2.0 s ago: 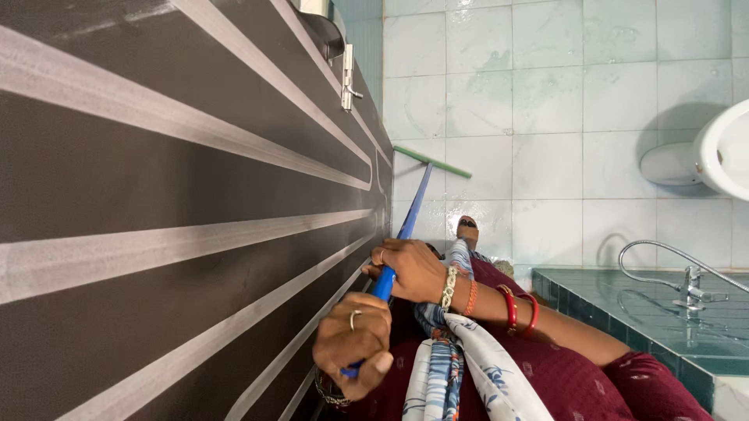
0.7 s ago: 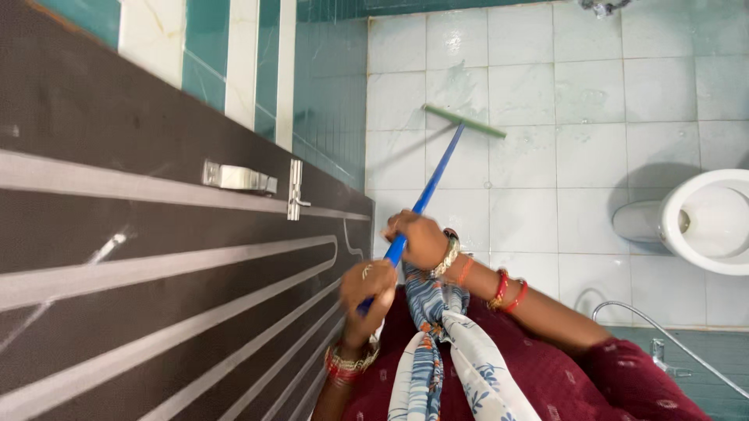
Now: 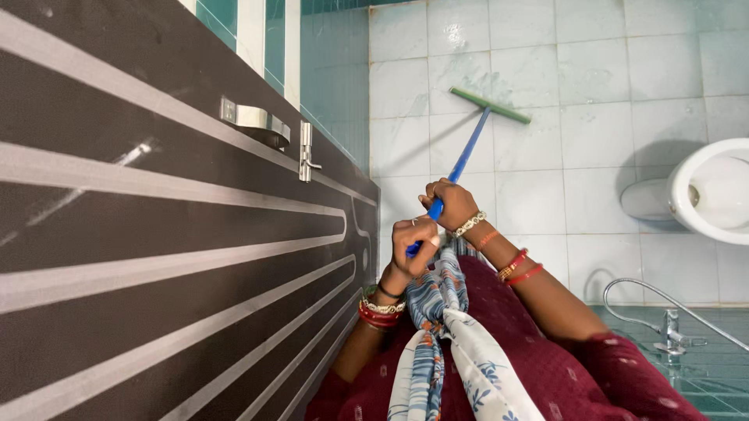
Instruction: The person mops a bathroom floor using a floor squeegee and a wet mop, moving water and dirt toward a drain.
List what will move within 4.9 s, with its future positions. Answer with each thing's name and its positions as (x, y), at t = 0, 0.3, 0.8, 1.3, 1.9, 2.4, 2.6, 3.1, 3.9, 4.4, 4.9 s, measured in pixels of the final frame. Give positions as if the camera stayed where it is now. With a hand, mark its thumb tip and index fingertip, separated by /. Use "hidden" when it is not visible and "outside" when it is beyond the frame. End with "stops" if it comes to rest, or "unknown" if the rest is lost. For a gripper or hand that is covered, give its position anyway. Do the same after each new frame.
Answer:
blue-handled floor squeegee with green blade: (466, 153) (464, 222) (510, 207) (500, 181) (416, 133) (452, 104) (467, 73) (425, 18) outside outside outside
left hand: (435, 244)/(421, 250) (438, 350)/(421, 345) (501, 329)/(477, 333) (480, 293)/(465, 300) (393, 218)/(395, 217) (420, 171)/(411, 196) (443, 136)/(437, 151) (386, 41)/(383, 74) outside outside outside
right hand: (418, 201)/(429, 203) (416, 269)/(431, 270) (466, 263)/(481, 252) (453, 233)/(465, 232) (387, 191)/(390, 189) (401, 169)/(413, 168) (420, 133)/(430, 135) (380, 90)/(390, 87) (331, 22)/(341, 27) (335, 2)/(344, 7) (334, 7)/(348, 11)

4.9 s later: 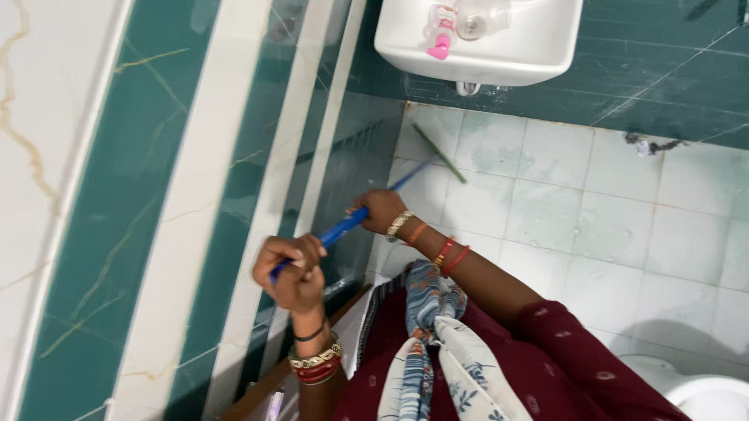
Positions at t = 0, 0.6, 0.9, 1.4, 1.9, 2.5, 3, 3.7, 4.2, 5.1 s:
blue-handled floor squeegee with green blade: (401, 182) (509, 167) (546, 177) (511, 195) (430, 170) (420, 114) (542, 140) (573, 211) (611, 252) (640, 256)
left hand: (297, 257)/(302, 254) (391, 166)/(397, 169) (395, 231)/(391, 236) (401, 226)/(410, 228) (339, 255)/(351, 256) (291, 67)/(304, 70) (421, 100)/(435, 115) (485, 222)/(493, 223) (502, 304)/(510, 311) (535, 293)/(546, 304)
right hand: (351, 214)/(365, 215) (446, 176)/(453, 181) (452, 207)/(454, 206) (432, 213)/(436, 219) (373, 206)/(385, 212) (355, 117)/(358, 116) (471, 142)/(474, 145) (483, 214)/(485, 226) (526, 253)/(535, 260) (534, 245)/(546, 260)

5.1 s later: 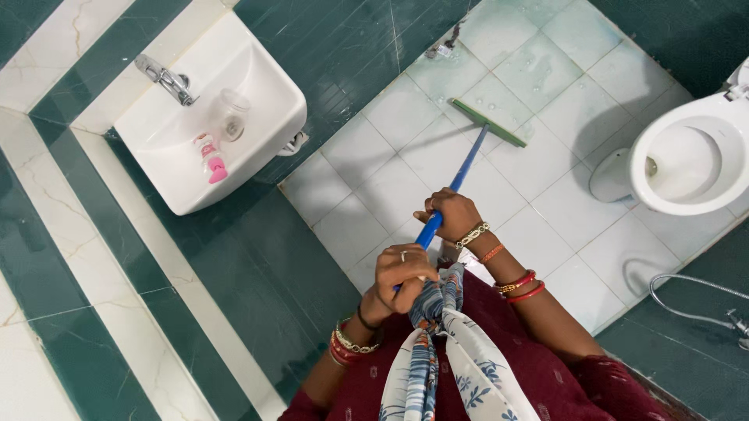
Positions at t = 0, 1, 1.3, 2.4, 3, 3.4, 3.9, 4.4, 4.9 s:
blue-handled floor squeegee with green blade: (465, 167) (396, 87) (365, 67) outside (360, 25) (345, 29) outside (354, 23) outside
left hand: (420, 277)/(432, 277) (322, 146)/(330, 147) (268, 102)/(280, 100) (379, 32)/(385, 33) (242, 73)/(258, 72) (252, 59)/(261, 64) (320, 26)/(328, 32) (261, 46)/(271, 45) (350, 34)/(353, 40)
right hand: (418, 218)/(436, 218) (350, 142)/(361, 147) (321, 116)/(329, 119) (408, 49)/(418, 54) (317, 103)/(320, 101) (308, 106)/(316, 108) (354, 79)/(366, 85) (313, 100)/(323, 101) (375, 69)/(383, 71)

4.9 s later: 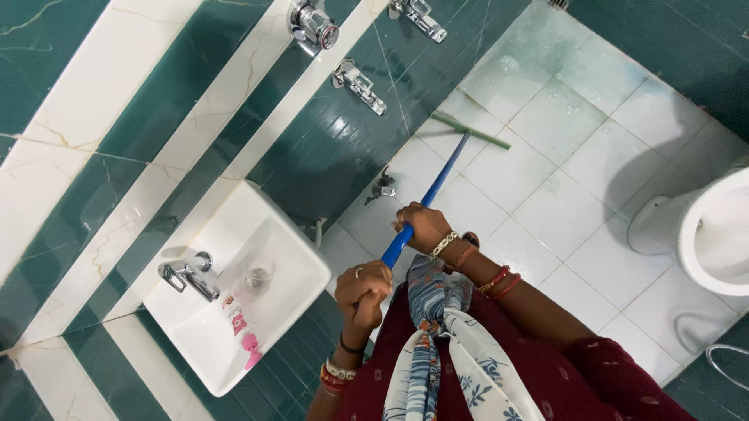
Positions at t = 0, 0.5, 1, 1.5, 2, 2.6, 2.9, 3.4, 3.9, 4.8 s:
blue-handled floor squeegee with green blade: (438, 184) (506, 134) (535, 126) (537, 173) (546, 306) (576, 161) (569, 107) (548, 179) (540, 138) (524, 205)
left hand: (380, 284)/(384, 290) (468, 230)/(479, 232) (528, 202)/(540, 196) (526, 268)/(536, 251) (468, 240)/(476, 240) (504, 181)/(510, 178) (495, 174)/(500, 167) (469, 205)/(476, 198) (450, 206)/(457, 199) (435, 208)/(442, 203)
right hand: (397, 227)/(406, 226) (458, 185)/(470, 184) (510, 194)/(514, 176) (525, 247)/(519, 249) outside (579, 277)/(587, 272) (548, 205)/(548, 206) (533, 306)/(533, 306) (503, 217)/(501, 221) (534, 321)/(532, 317)

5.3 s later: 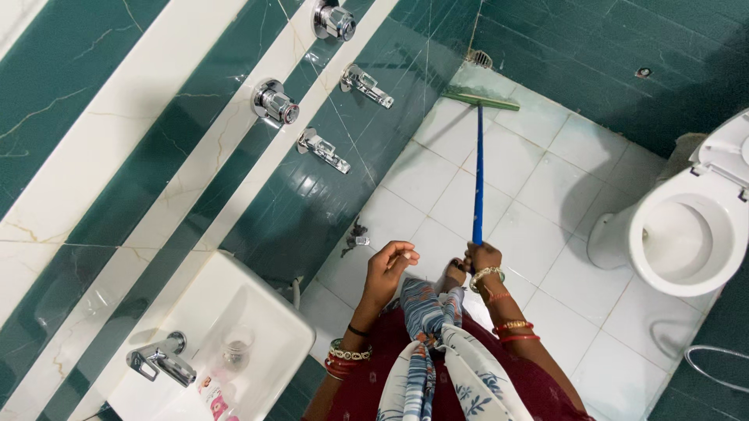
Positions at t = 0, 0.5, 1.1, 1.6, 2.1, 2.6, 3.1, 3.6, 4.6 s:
blue-handled floor squeegee with green blade: (480, 167) (491, 136) (483, 170) (483, 135) (479, 123) (475, 122) (466, 123) (465, 129) (560, 331)
left hand: (407, 253)/(412, 247) (404, 254)/(410, 247) (412, 251)/(416, 246) (406, 252)/(410, 245) (406, 249)/(409, 242) (408, 245)/(411, 239) (404, 245)/(407, 239) (404, 242)/(407, 236) (470, 271)/(476, 267)
right hand: (471, 243)/(469, 245) (482, 192)/(482, 195) (481, 247)/(480, 249) (466, 184)/(467, 187) (453, 166)/(454, 167) (447, 155)/(445, 159) (434, 149)/(434, 154) (437, 171)/(439, 174) outside

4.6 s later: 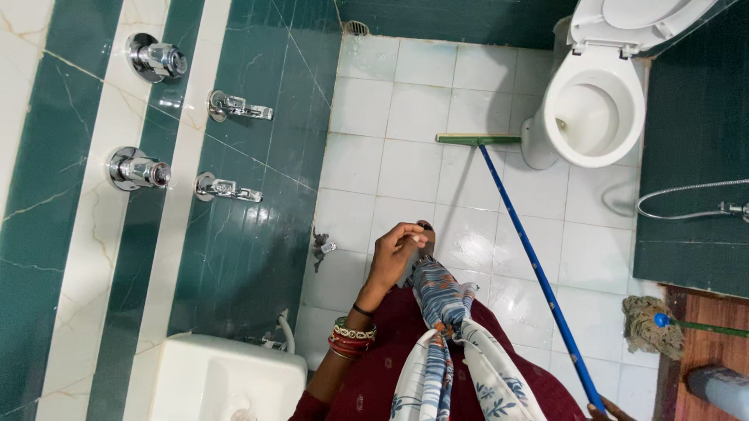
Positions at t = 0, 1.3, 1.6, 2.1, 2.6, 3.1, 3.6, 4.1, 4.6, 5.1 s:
blue-handled floor squeegee with green blade: (527, 246) (485, 143) (557, 179) (538, 128) (458, 117) (439, 146) (436, 156) (381, 117) (405, 208) (396, 172)
left hand: (416, 238)/(420, 232) (406, 195)/(408, 190) (424, 200)/(428, 195) (402, 185)/(405, 180) (383, 191)/(385, 185) (376, 218)/(378, 211) (367, 221)/(368, 213) (347, 243)/(348, 235) (343, 260)/(344, 250) (331, 291)/(334, 281)
right hand: (584, 388)/(595, 388) (554, 253)/(564, 248) (601, 309)/(616, 309) (599, 223)/(613, 220) (513, 207)/(523, 201) (498, 241)/(510, 232) (486, 247)/(493, 241) (393, 182)/(396, 185) (477, 294)/(478, 280) (428, 246)/(431, 241)

